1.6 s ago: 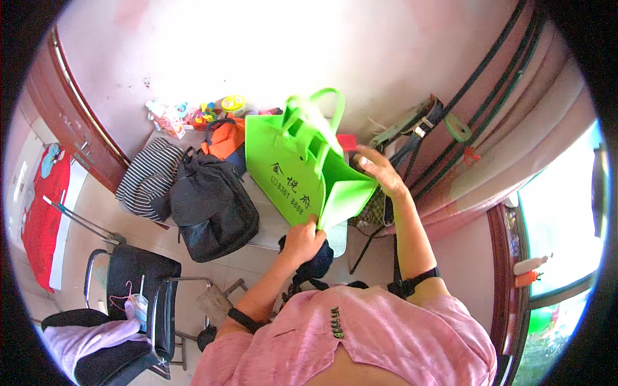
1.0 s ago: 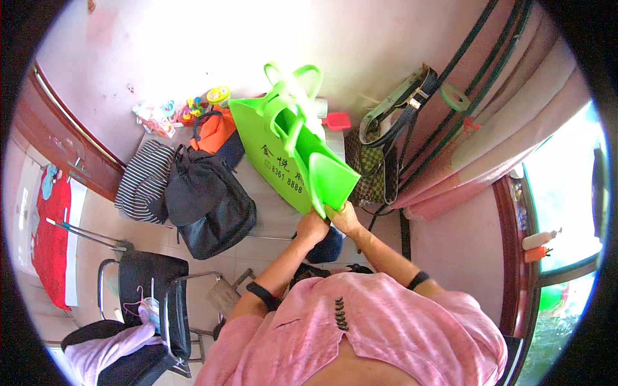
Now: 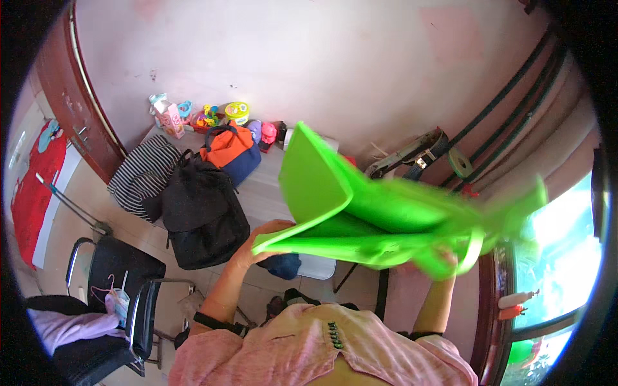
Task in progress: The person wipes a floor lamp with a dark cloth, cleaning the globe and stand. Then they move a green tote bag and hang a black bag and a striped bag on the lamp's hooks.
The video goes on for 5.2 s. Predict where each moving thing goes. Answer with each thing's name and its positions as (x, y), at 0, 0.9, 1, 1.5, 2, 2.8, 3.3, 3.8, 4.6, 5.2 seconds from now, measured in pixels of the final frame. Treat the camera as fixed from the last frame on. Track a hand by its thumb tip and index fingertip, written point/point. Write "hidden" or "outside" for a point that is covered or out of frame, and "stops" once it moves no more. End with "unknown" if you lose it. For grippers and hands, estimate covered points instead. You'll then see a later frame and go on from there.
green tote bag: (377, 217) (337, 252) (336, 251) (322, 273) (321, 277) (457, 240) (448, 221) (425, 219) (432, 214) (440, 221)
dark cloth: (281, 265) (262, 282) (262, 281) (257, 309) (305, 300) (400, 270) (403, 264) (408, 264) (403, 290) hidden
left hand: (287, 245)/(292, 228) (281, 264)/(268, 260) (279, 263)/(268, 258) (274, 296)/(271, 289) (269, 302)/(263, 295) (438, 287)/(432, 273) (435, 262)/(427, 250) (408, 255)/(398, 253) (422, 251)/(419, 241) (423, 265)/(413, 258)
right hand: (437, 236)/(433, 219) (380, 249)/(397, 233) (376, 245)/(394, 228) (355, 247)/(362, 228) (354, 259)/(355, 249) (482, 197)/(484, 191) (464, 179)/(465, 171) (439, 174)/(438, 168) (446, 181)/(442, 178) (451, 199)/(461, 190)

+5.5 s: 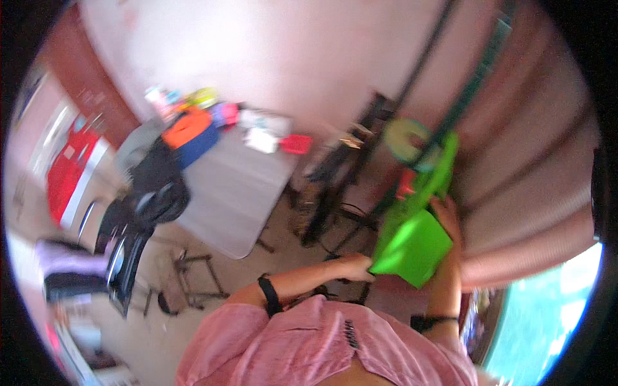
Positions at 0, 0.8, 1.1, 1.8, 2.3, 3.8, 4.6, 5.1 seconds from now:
black leather bag: (157, 185) (157, 185) (176, 186) (152, 185) (161, 174) (129, 188) (224, 241) (309, 292)
dark cloth: hidden (182, 183) (211, 192) (225, 191) (204, 212) stops
left hand: (371, 283)/(368, 268) (164, 169)/(156, 160) (150, 175)/(144, 177) (127, 179)/(131, 168) (119, 163)/(129, 146) (93, 164)/(102, 140) (191, 190)/(209, 160) (275, 263)/(306, 227)
right hand: (431, 199)/(430, 192) (242, 164)/(246, 154) (237, 211)/(247, 183) (248, 205)/(251, 195) (239, 179)/(247, 171) (197, 125)/(189, 121) (199, 204)/(260, 140) (307, 314)/(316, 286)

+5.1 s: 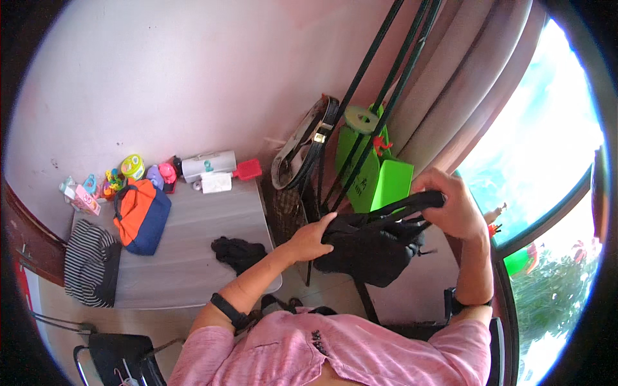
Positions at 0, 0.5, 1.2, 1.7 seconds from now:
black leather bag: (372, 246) (356, 242) (420, 71) (370, 22)
left hand: (336, 249)/(336, 210) (341, 197)/(340, 174) (379, 154)/(375, 126) (276, 92)/(300, 69)
right hand: (428, 209)/(425, 190) (470, 174)/(460, 142) unknown

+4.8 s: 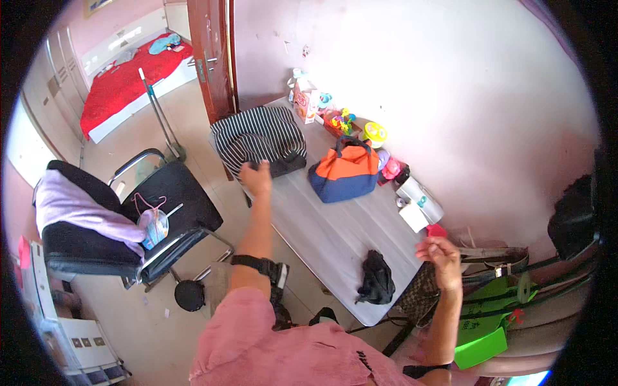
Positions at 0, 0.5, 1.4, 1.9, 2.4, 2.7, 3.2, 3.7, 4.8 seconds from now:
black and white striped bag: (259, 141) (284, 146) (294, 181) (321, 169) (254, 211) (322, 243) (487, 255) (568, 297) hidden
left hand: (268, 162)/(251, 165) (259, 187)/(244, 177) (242, 220)/(240, 225) (269, 173)/(251, 140) (202, 192)/(197, 183) (229, 195)/(222, 189) (404, 164)/(393, 112) (569, 196)/(564, 149) (523, 329)/(553, 304)
right hand: (430, 245)/(423, 241) (393, 229)/(387, 228) (337, 206)/(340, 196) (348, 200)/(339, 182) (295, 228)/(289, 209) (362, 219)/(360, 204) (443, 252)/(456, 237) (448, 308)/(486, 296) unknown

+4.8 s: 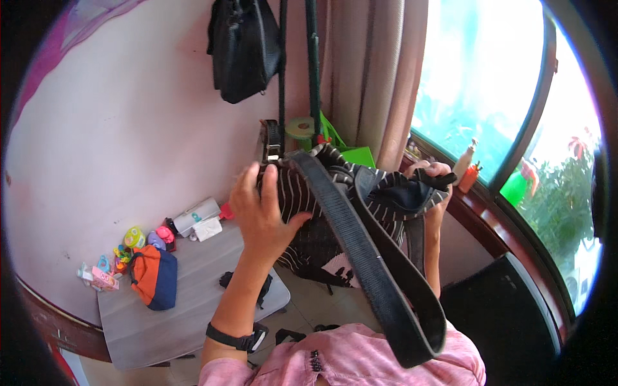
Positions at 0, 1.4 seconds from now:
black and white striped bag: (343, 217) (341, 274)
left hand: (307, 206)/(275, 167) (331, 244)/(334, 230)
right hand: (412, 188)/(426, 172) (362, 252)/(363, 238)

